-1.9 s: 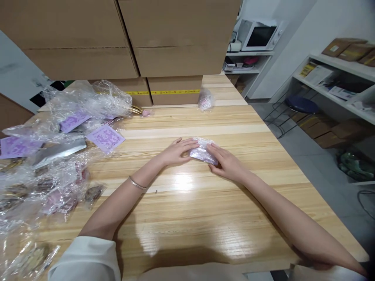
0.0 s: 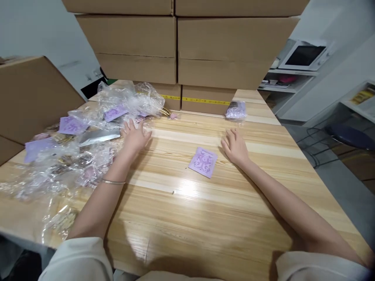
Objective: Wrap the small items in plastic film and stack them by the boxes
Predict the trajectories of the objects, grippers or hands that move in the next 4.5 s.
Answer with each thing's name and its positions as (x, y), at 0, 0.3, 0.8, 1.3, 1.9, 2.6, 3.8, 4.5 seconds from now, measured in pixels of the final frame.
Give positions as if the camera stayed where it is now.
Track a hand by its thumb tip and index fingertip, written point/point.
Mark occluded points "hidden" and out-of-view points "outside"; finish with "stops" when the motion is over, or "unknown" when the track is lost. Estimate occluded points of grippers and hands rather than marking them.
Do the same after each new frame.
purple patterned sachet: (203, 162) (200, 163) (203, 156) (252, 190) stops
clear plastic film sheet: hidden (137, 124) (176, 141) (213, 184) (193, 177) (189, 176) (201, 185) (198, 189)
small red and white box: hidden hidden (171, 138) (207, 169) (204, 161) (223, 150) (223, 150) (223, 147)
left hand: (153, 131)/(144, 121) (152, 135)/(151, 130) (197, 168)/(203, 164) (203, 175)/(196, 180) (161, 180)/(157, 191) (175, 164)/(163, 164) (185, 152)/(184, 150) (189, 132)/(182, 128)
right hand: (222, 141)/(226, 130) (206, 172)/(201, 156) (210, 150)/(204, 145) (215, 166)/(209, 145) (203, 167)/(207, 158) (201, 160)/(206, 155) (231, 136)/(222, 137) (221, 151)/(227, 151)

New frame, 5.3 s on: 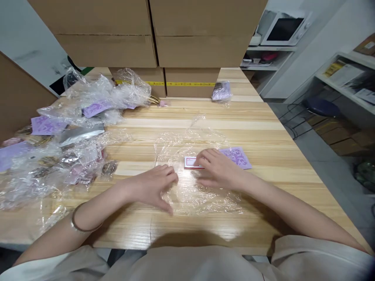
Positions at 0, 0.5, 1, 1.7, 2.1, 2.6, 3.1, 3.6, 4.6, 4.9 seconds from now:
clear plastic film sheet: (193, 172) (191, 153) (194, 142) (191, 145) (192, 146) (191, 147) (191, 147) (191, 152) (196, 149) (193, 151)
small red and white box: (193, 162) (194, 163) (197, 162) (195, 162) (194, 162) (194, 163) (194, 164) (192, 162) (197, 151) (195, 150)
small red and white box: (192, 167) (192, 167) (197, 167) (195, 165) (194, 165) (194, 167) (194, 167) (192, 159) (197, 153) (195, 154)
left hand: (173, 211)/(174, 190) (160, 172)/(160, 169) (185, 157)/(197, 153) (191, 177)/(198, 161) (190, 168)/(195, 158) (188, 171)/(191, 159) (186, 167)/(191, 161) (171, 162)/(168, 166) (167, 148)/(165, 153) (163, 147)/(161, 147)
right hand: (198, 181)/(194, 170) (222, 188)/(217, 193) (206, 161)/(198, 152) (199, 173)/(191, 167) (198, 170)/(199, 159) (199, 172)/(196, 160) (200, 167)/(197, 161) (218, 162)/(219, 166) (226, 149)/(223, 156) (223, 146)/(228, 151)

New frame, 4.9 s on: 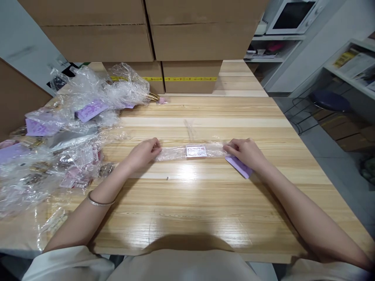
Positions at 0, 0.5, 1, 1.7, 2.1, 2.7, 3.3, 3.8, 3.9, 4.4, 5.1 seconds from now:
clear plastic film sheet: (193, 151) (196, 147) (194, 147) (194, 154) (188, 151) (206, 153) (189, 152) (193, 153) (190, 151) (224, 90) (219, 87)
small red and white box: (196, 151) (196, 147) (193, 147) (194, 155) (191, 152) (191, 151) (191, 153) (193, 154) (191, 151) (223, 91) (219, 89)
small red and white box: (196, 155) (196, 151) (193, 150) (194, 158) hidden hidden hidden (193, 158) (191, 155) (223, 94) (219, 90)
left hand: (162, 148)/(160, 148) (168, 151)/(173, 150) (173, 153)/(173, 140) (174, 147)/(176, 144) (176, 163)/(168, 162) (203, 172)/(203, 154) (195, 165)/(198, 162) (189, 160)/(194, 147) (189, 155)/(193, 148) (175, 138)/(178, 137) (134, 132)/(132, 124)
right hand: (225, 146)/(230, 151) (226, 148)/(218, 146) (215, 154)/(214, 141) (216, 147)/(213, 142) (200, 171)/(192, 154) (202, 176)/(207, 170) (198, 158)/(189, 149) (196, 165)/(193, 139) (199, 162)/(192, 146) (224, 86)/(223, 88) (213, 132)/(209, 124)

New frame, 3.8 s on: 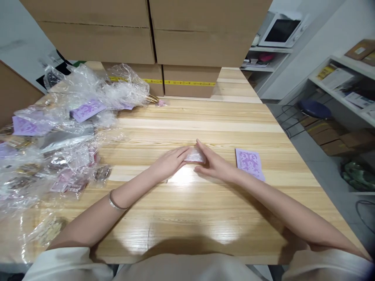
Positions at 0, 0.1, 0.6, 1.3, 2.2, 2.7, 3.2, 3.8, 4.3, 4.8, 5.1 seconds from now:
clear plastic film sheet: (193, 155) (191, 153) (222, 95) (218, 91) stops
small red and white box: (193, 156) (191, 153) (222, 96) (218, 93) stops
small red and white box: (193, 160) (191, 157) (221, 98) (218, 95) stops
clear plastic film sheet: hidden hidden hidden hidden (145, 174) (208, 138) (192, 137) (201, 137) (201, 134) (201, 133) (198, 134)
small red and white box: hidden hidden hidden hidden (142, 164) (198, 157) (190, 155) (189, 160) (189, 160) (192, 164) (187, 174)
small red and white box: hidden hidden hidden hidden (124, 145) (124, 145) (124, 145) (151, 156) (182, 168) (193, 161) (188, 171)
left hand: (188, 162)/(193, 149) (189, 158)/(193, 151) (175, 141)/(178, 139) (133, 133)/(131, 125) (226, 195)/(225, 184) (191, 159)/(189, 156) (172, 127)/(167, 132) (139, 142)/(132, 134) (186, 175)/(187, 167) (190, 168)/(189, 159) (188, 178)/(183, 169)
right hand: (195, 168)/(193, 142) (199, 164)/(192, 148) (222, 91)/(221, 93) (212, 136)/(208, 127) (179, 180)/(167, 161) (216, 118)/(202, 127) (207, 134)/(203, 133) (221, 133)/(219, 120) (219, 131)/(218, 123) (217, 133)/(220, 122) (205, 143)/(207, 125)

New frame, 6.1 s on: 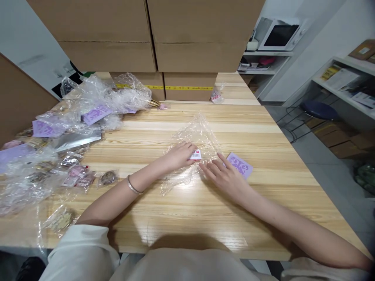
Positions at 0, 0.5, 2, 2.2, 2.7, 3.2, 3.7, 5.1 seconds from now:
clear plastic film sheet: (192, 148) (193, 140) (196, 145) (199, 142) (192, 141) (190, 141) (192, 143) (191, 146)
small red and white box: (195, 157) (192, 158) (193, 172) (193, 171) (192, 171) (193, 170) (195, 169) (190, 164)
small red and white box: (195, 154) (192, 154) (193, 167) (193, 167) (192, 167) (193, 166) (195, 165) (190, 161)
left hand: (198, 161)/(197, 152) (172, 160)/(176, 157) (180, 134)/(172, 146) (192, 139)/(184, 144) (165, 124)/(169, 120) (191, 174)/(194, 163) (192, 169)/(194, 163) (185, 159)/(187, 156)
right hand: (212, 174)/(199, 168) (211, 157)/(202, 141) (194, 175)/(190, 164) (195, 175)/(190, 163) (194, 175)/(190, 163) (195, 173)/(197, 164) (199, 172)/(196, 164) (201, 160)/(198, 156)

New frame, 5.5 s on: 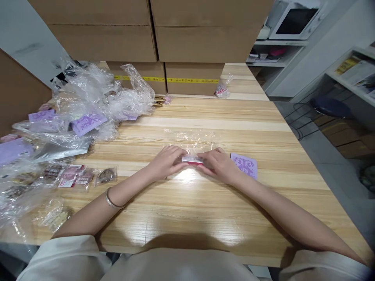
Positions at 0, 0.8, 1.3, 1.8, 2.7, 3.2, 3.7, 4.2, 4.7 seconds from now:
clear plastic film sheet: (193, 145) (195, 152) (187, 147) (199, 147) (184, 145) (221, 98) (221, 89) (222, 83) (220, 83)
small red and white box: (192, 162) (190, 149) (184, 149) hidden hidden (221, 100) (220, 95) (220, 90) (220, 85)
small red and white box: (192, 158) (190, 153) (184, 147) hidden hidden (221, 97) (220, 92) (220, 88) (220, 83)
left hand: (189, 164)/(188, 156) (183, 151)/(184, 148) (183, 165)/(174, 159) (191, 165)/(194, 148) (181, 153)/(187, 141) (172, 140)/(173, 133) (175, 143)/(177, 139) (174, 145)/(179, 140) (146, 118)/(145, 111)
right hand: (198, 165)/(196, 156) (214, 150)/(213, 152) (193, 171)/(187, 153) (194, 169)/(191, 161) (186, 157)/(182, 144) (223, 103)/(226, 102) unknown

